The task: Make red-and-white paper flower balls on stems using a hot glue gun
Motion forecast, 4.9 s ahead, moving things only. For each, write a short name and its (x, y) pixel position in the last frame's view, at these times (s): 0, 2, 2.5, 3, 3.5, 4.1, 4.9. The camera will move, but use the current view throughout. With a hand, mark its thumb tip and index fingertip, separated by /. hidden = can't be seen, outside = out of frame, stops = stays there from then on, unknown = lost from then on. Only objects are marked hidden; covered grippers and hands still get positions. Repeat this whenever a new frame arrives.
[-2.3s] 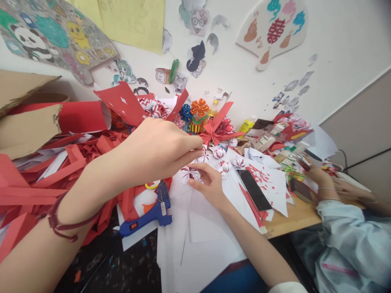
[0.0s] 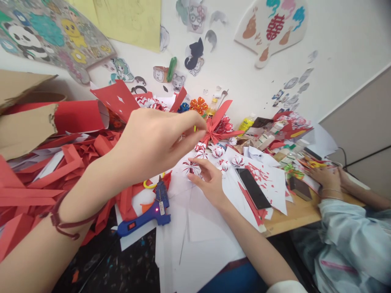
red-and-white paper flower ball on stem: (192, 168) (195, 182) (204, 52) (147, 20) (150, 42) (189, 152) (173, 157)
left hand: (196, 131)/(198, 133) (182, 130)/(182, 136) (185, 120)/(181, 129) (179, 111)/(174, 123) (169, 114)/(164, 122) (163, 124)/(158, 126) (170, 133)/(176, 131)

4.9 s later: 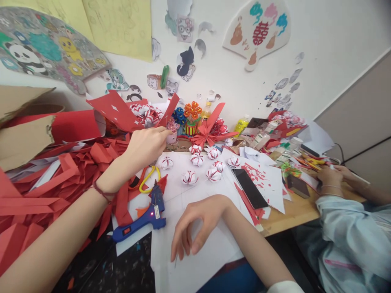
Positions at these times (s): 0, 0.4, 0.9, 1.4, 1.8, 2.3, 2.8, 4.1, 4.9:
left hand: (164, 138)/(170, 136) (170, 140)/(179, 129) (170, 139)/(175, 130) (157, 122)/(157, 116) (138, 109)/(137, 98) (114, 101)/(115, 91) unknown
right hand: (200, 259)/(177, 263) (202, 260)/(178, 267) (203, 260)/(178, 266) (204, 259)/(179, 265) (204, 260)/(179, 264) (203, 260)/(179, 265) (202, 261)/(178, 266) (208, 264)/(194, 274) (217, 260)/(198, 267)

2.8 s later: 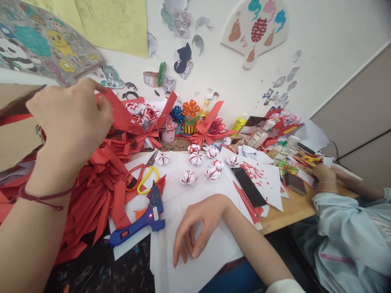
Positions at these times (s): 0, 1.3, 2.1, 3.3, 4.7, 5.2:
red-and-white paper flower ball on stem: (189, 177) (189, 177) (189, 177) (189, 176) (201, 177) (198, 178)
red-and-white paper flower ball on stem: (213, 173) (213, 173) (213, 173) (213, 173) (221, 180) (214, 166)
right hand: (203, 262)/(178, 268) (210, 267)/(195, 277) (218, 263)/(199, 270) (219, 208)/(218, 206) (234, 195)/(233, 191) (225, 202)/(220, 203)

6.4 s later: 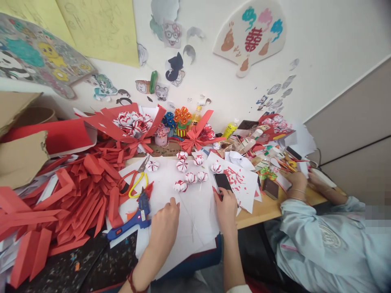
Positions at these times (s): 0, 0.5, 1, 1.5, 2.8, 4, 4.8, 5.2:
red-and-white paper flower ball on stem: (182, 165) (182, 165) (185, 162) (188, 158) (201, 191) stops
red-and-white paper flower ball on stem: (182, 156) (182, 156) (182, 156) (182, 156) (183, 155) (189, 192) (190, 196) (190, 196)
left hand: (173, 205)/(172, 209) (173, 209)/(175, 211) (186, 163)/(181, 154) (191, 182)/(197, 180) (187, 145)/(184, 142) (187, 217)/(196, 209) (171, 213)/(180, 200) (146, 161)/(138, 152)
right hand: (218, 192)/(219, 189) (213, 187)/(214, 190) (211, 194)/(210, 192) (210, 204)/(208, 202) (206, 213)/(209, 202) (202, 233)/(205, 217) (185, 227)/(191, 209) (188, 216)/(193, 202)

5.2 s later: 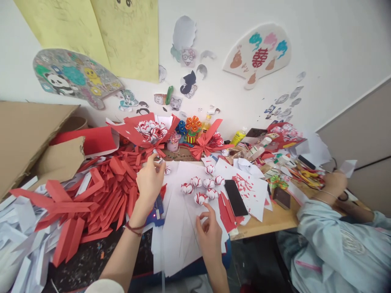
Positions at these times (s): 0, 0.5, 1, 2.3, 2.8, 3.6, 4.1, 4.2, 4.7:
left hand: (163, 164)/(157, 155) (163, 160)/(160, 153) (176, 211)/(181, 202) (185, 245)/(205, 232) (185, 240)/(204, 227) (181, 236)/(196, 230) (172, 234)/(195, 223) (169, 232)/(194, 222) (176, 237)/(195, 230)
right hand: (200, 216)/(204, 204) (209, 213)/(209, 204) (219, 218)/(224, 206) (229, 239)/(221, 219) (192, 232)/(197, 209) (172, 221)/(171, 224) (190, 202)/(192, 204) (203, 199)/(204, 201) (242, 221)/(246, 206)

